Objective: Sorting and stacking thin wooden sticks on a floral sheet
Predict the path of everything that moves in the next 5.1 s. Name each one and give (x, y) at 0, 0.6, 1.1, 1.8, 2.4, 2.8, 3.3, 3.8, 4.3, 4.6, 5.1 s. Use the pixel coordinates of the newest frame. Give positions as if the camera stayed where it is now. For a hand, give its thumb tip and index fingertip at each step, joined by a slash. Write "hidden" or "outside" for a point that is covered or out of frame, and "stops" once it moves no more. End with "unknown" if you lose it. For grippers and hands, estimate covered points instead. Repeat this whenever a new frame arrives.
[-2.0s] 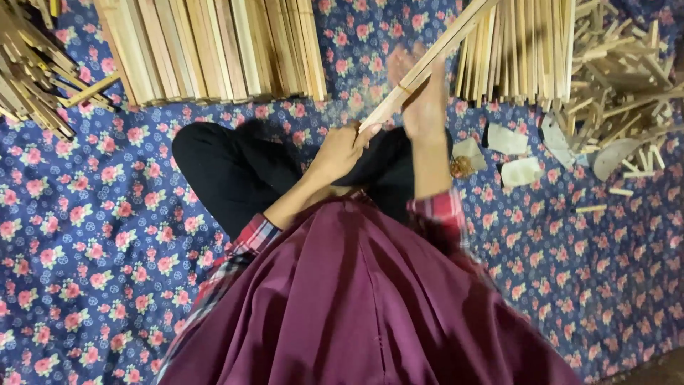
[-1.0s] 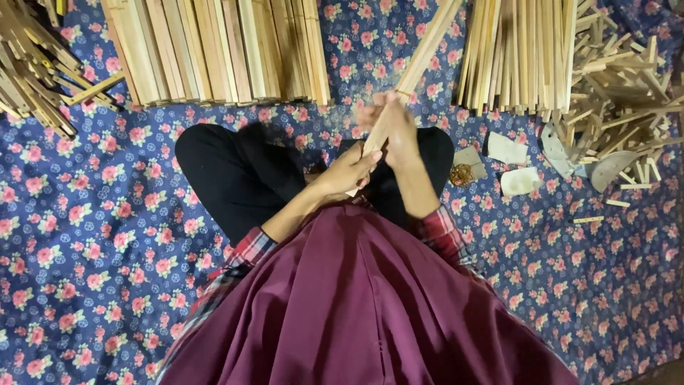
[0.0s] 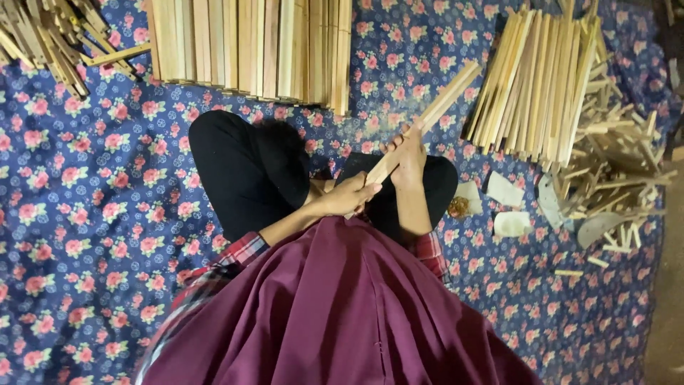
bundle of wooden sticks: (411, 137) (437, 145) (386, 146) (346, 46) (348, 54) (343, 44) (340, 31) stops
thin yellow wooden stick: hidden hidden hidden hidden hidden hidden hidden (459, 92) (380, 110) (374, 108) (380, 102)
thin pale wooden stick: hidden hidden hidden hidden hidden hidden hidden hidden hidden (501, 67) (398, 87)
left hand: (374, 186)/(369, 189) (375, 207)/(367, 206) (373, 194)/(370, 189) (327, 107)/(315, 91) (332, 130)/(325, 105) (339, 142)/(332, 125) (347, 183)/(342, 173) (385, 155)/(382, 157) (379, 140)/(382, 134) (373, 147)/(375, 139) (377, 147)/(378, 131)
right hand: (422, 123)/(404, 129) (486, 115)/(466, 108) (378, 166)/(378, 163) (336, 68)/(338, 59) (329, 75)/(333, 52) (336, 98)/(343, 83) (467, 123)/(471, 123) (433, 136)/(433, 136) (457, 124)/(470, 131) (462, 132)/(470, 136) (377, 190)/(381, 178)

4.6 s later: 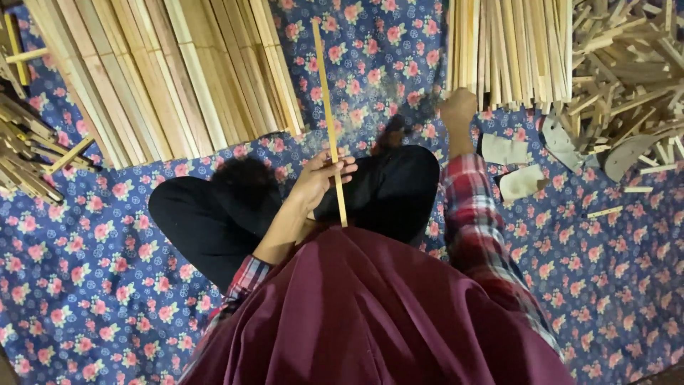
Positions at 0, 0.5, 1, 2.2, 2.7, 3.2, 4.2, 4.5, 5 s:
thin yellow wooden stick: (329, 123) (331, 116) (320, 117) (318, 115) (309, 155) (298, 151) (300, 119) stops
thin pale wooden stick: (466, 16) (345, 96) (327, 112) (324, 113) (315, 154) (302, 150) hidden hidden hidden
thin yellow wooden stick: hidden hidden hidden hidden (459, 23) (448, 60) (295, 108) (298, 116) (298, 116)
thin pale wooden stick: hidden hidden hidden hidden (468, 22) (454, 27) (392, 92) stops
left hand: (340, 163)/(342, 152) (343, 163)/(341, 145) (341, 175)/(332, 144) (338, 161)/(333, 140) (320, 156)/(321, 156) (312, 157)/(309, 153) (310, 135)/(315, 137) (312, 137)/(315, 132) (315, 138)/(318, 133)
right hand: (445, 101)/(455, 102) (356, 206)/(358, 193) (358, 217)/(359, 202) (344, 231)/(343, 220) (450, 109)/(449, 115) (449, 107)/(445, 107) (346, 222)/(353, 211) (340, 229)/(349, 217) (338, 234)/(350, 219)

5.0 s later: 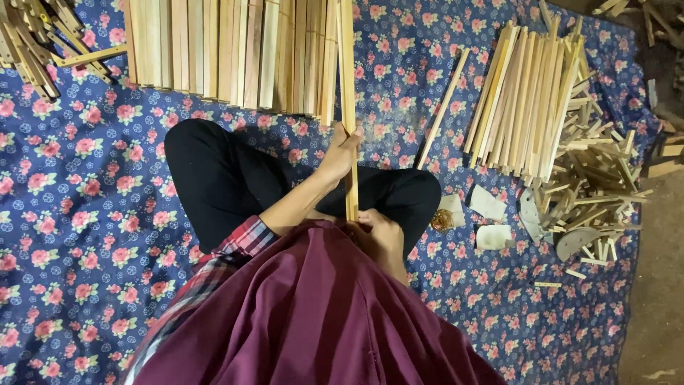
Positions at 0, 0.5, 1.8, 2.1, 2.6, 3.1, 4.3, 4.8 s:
thin yellow wooden stick: (348, 109) (339, 110) (361, 116) hidden hidden hidden hidden hidden
thin pale wooden stick: (444, 108) (441, 111) (367, 114) hidden hidden hidden hidden hidden
bundle of yellowish wooden sticks: hidden hidden hidden (377, 106) (392, 142) (373, 180) (364, 191) (353, 182)
left hand: (359, 129)/(359, 127) (348, 128)/(351, 127) (370, 145)/(371, 138) (373, 150)/(377, 142) (370, 168)/(362, 158) (351, 186)/(348, 171) (349, 203)/(335, 191) (339, 191)/(332, 172)
right hand: (347, 224)/(359, 214) (424, 139)/(427, 145) (358, 192)/(367, 183) (349, 198)/(345, 193) (376, 187)/(394, 166) (446, 192)/(495, 168) (451, 196)/(470, 168) (462, 195)/(467, 157)

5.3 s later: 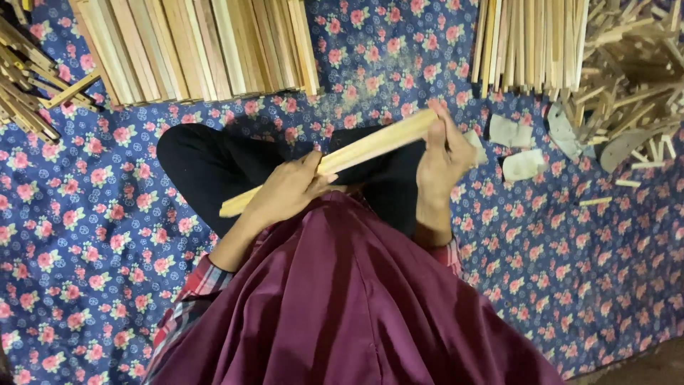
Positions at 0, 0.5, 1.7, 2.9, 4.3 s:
bundle of yellowish wooden sticks: (333, 163) (335, 172) (344, 160) (351, 140) (387, 125)
small rubber band: hidden hidden (482, 156) (405, 105) (403, 114)
left hand: (331, 177)/(317, 166) (351, 176)/(327, 181) (354, 163)/(334, 172) (339, 159)/(333, 163) (368, 163)/(353, 165)
right hand: (436, 129)/(440, 107) (421, 132)/(421, 124) (480, 151)/(487, 149) (404, 119)/(406, 97) (434, 70)/(413, 75)

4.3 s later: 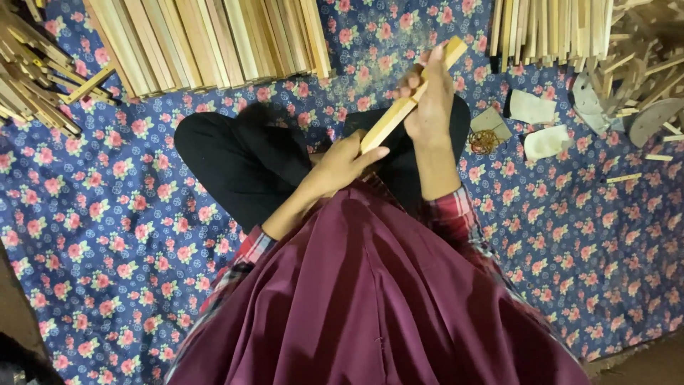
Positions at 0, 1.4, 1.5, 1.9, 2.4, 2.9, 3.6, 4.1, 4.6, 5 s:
bundle of yellowish wooden sticks: (398, 112) (395, 83) (396, 78) (385, 90) (352, 66) outside outside outside stops
thin pinkish wooden stick: hidden hidden hidden hidden hidden hidden hidden outside outside (377, 82)
small rubber band: (415, 99) hidden hidden hidden (360, 63) outside outside hidden hidden hidden
left hand: (379, 153)/(364, 154) (372, 136)/(372, 153) (372, 136)/(372, 152) (370, 142)/(371, 158) (354, 132)/(352, 130) (329, 119)/(321, 105) (326, 92)/(311, 68) (336, 140)/(336, 132) (353, 120)/(357, 118) (375, 87)/(381, 88)
right hand: (447, 51)/(425, 58) (415, 58)/(389, 65) (412, 63)/(386, 70) (402, 69)/(379, 84) (349, 101)/(361, 89) (300, 21)/(308, 9) (278, 18)/outside (463, 39)/(466, 43) (464, 54)/(457, 55) (396, 124)/(395, 124)

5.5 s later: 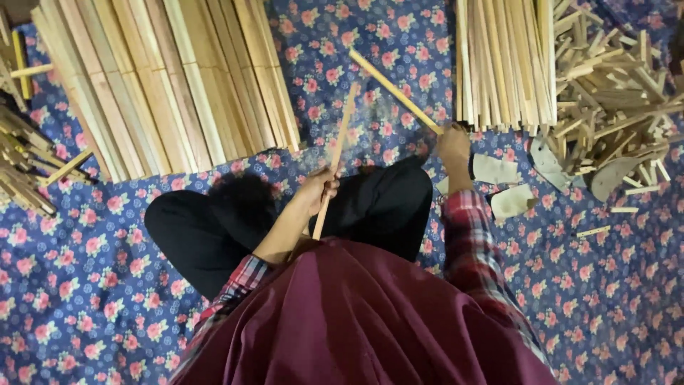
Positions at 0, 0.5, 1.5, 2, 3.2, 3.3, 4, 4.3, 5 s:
thin pinkish wooden stick: (336, 160) (325, 117) (314, 132) (311, 132) (287, 150) (291, 152) hidden hidden hidden
thin yellow wooden stick: (400, 94) (337, 129) (299, 152) (296, 151) (276, 155) (280, 158) (275, 154) (274, 156) (269, 165)
thin pale wooden stick: hidden hidden hidden hidden (459, 38) (451, 38) (294, 134) (295, 135) (284, 150)
left hand: (334, 167)/(341, 169) (333, 156)/(334, 138) (329, 174)/(320, 147) (327, 174)/(317, 148) (294, 152)/(302, 157) (295, 151)/(305, 155) (293, 148)/(313, 154) (308, 149)/(314, 159) (292, 162)/(302, 160)
right hand: (438, 135)/(445, 132) (354, 212)/(363, 201) (331, 224)/(337, 208) (331, 222)/(328, 211) (461, 117)/(461, 117) (453, 123)/(455, 125) (337, 234)/(340, 222) (332, 239)/(336, 228) (435, 106)/(436, 109)

